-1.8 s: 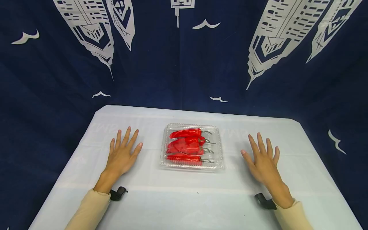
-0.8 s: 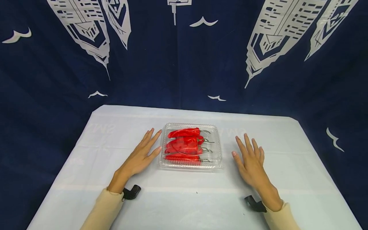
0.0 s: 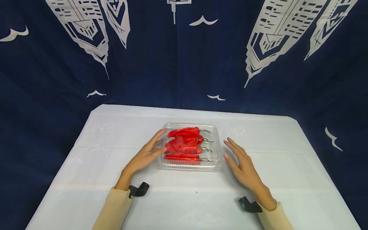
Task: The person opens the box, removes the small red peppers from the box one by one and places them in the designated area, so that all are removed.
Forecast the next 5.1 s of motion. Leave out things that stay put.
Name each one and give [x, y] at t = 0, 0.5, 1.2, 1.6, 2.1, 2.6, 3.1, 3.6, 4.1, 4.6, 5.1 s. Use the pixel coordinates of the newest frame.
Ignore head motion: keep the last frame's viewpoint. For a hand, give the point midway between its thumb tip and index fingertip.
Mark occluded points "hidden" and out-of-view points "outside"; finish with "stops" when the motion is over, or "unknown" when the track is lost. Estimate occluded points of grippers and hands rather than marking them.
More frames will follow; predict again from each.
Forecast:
right hand: [228, 148] [227, 150] [226, 154] [225, 157] [224, 157] [222, 159] [222, 161] [221, 164] [222, 165] [222, 166] [224, 163]

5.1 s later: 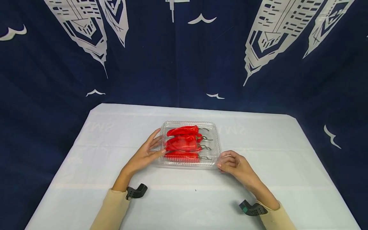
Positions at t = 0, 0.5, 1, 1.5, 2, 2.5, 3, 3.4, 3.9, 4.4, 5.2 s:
left hand: [167, 140] [164, 145] [164, 151] [163, 153] [165, 155] [167, 156] [169, 154] [170, 156] [170, 157] [169, 158] [169, 160]
right hand: [223, 162] [225, 153] [223, 148] [222, 149] stops

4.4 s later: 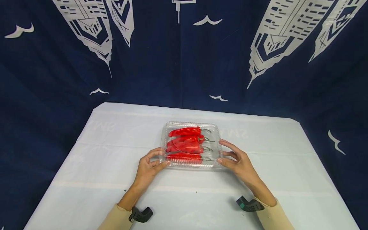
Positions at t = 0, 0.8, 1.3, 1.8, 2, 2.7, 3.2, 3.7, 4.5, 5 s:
clear plastic clamshell box: [191, 145] [191, 145] [192, 144] [191, 144] [191, 144] [192, 124] stops
left hand: [171, 159] [171, 161] [171, 162] [168, 155] [168, 152] [170, 149] stops
right hand: [223, 152] [223, 151] [223, 151] [223, 151] [223, 151] [241, 140] [240, 138] [228, 137] [199, 149] [188, 154]

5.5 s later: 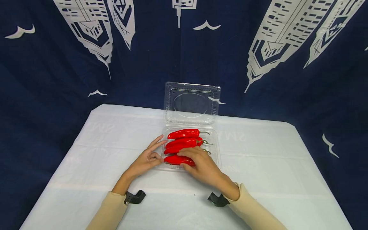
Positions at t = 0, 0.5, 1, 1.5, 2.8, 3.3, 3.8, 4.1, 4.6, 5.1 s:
red chili pepper: [183, 160] [182, 160] [182, 160] [182, 160] [186, 158] [194, 151] [204, 144] [209, 141] [217, 138] [229, 132]
right hand: [183, 159] [181, 160] [180, 160] [183, 159] [188, 158] [195, 151] [204, 144] [209, 141] [218, 137] [228, 131]

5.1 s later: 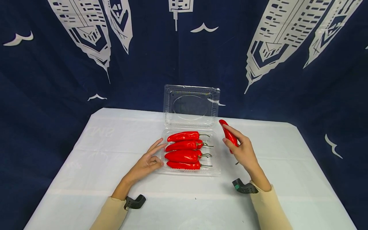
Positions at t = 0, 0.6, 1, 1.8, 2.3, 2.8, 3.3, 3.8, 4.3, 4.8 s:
red chili pepper: [229, 134] [235, 135] [236, 137] [232, 141] [231, 143] stops
right hand: [228, 133] [232, 132] [234, 134] [230, 138] [230, 139] [229, 140] [230, 139] [228, 139] [230, 139] [232, 137]

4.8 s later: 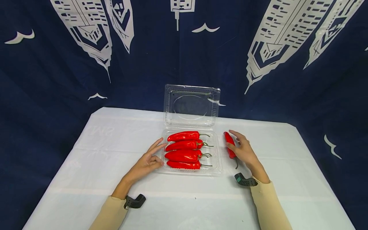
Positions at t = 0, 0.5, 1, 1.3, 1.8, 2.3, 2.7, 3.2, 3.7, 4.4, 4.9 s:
right hand: [232, 138] [232, 135] [223, 136] [217, 139] [204, 146] [194, 153] [189, 155] [187, 156] stops

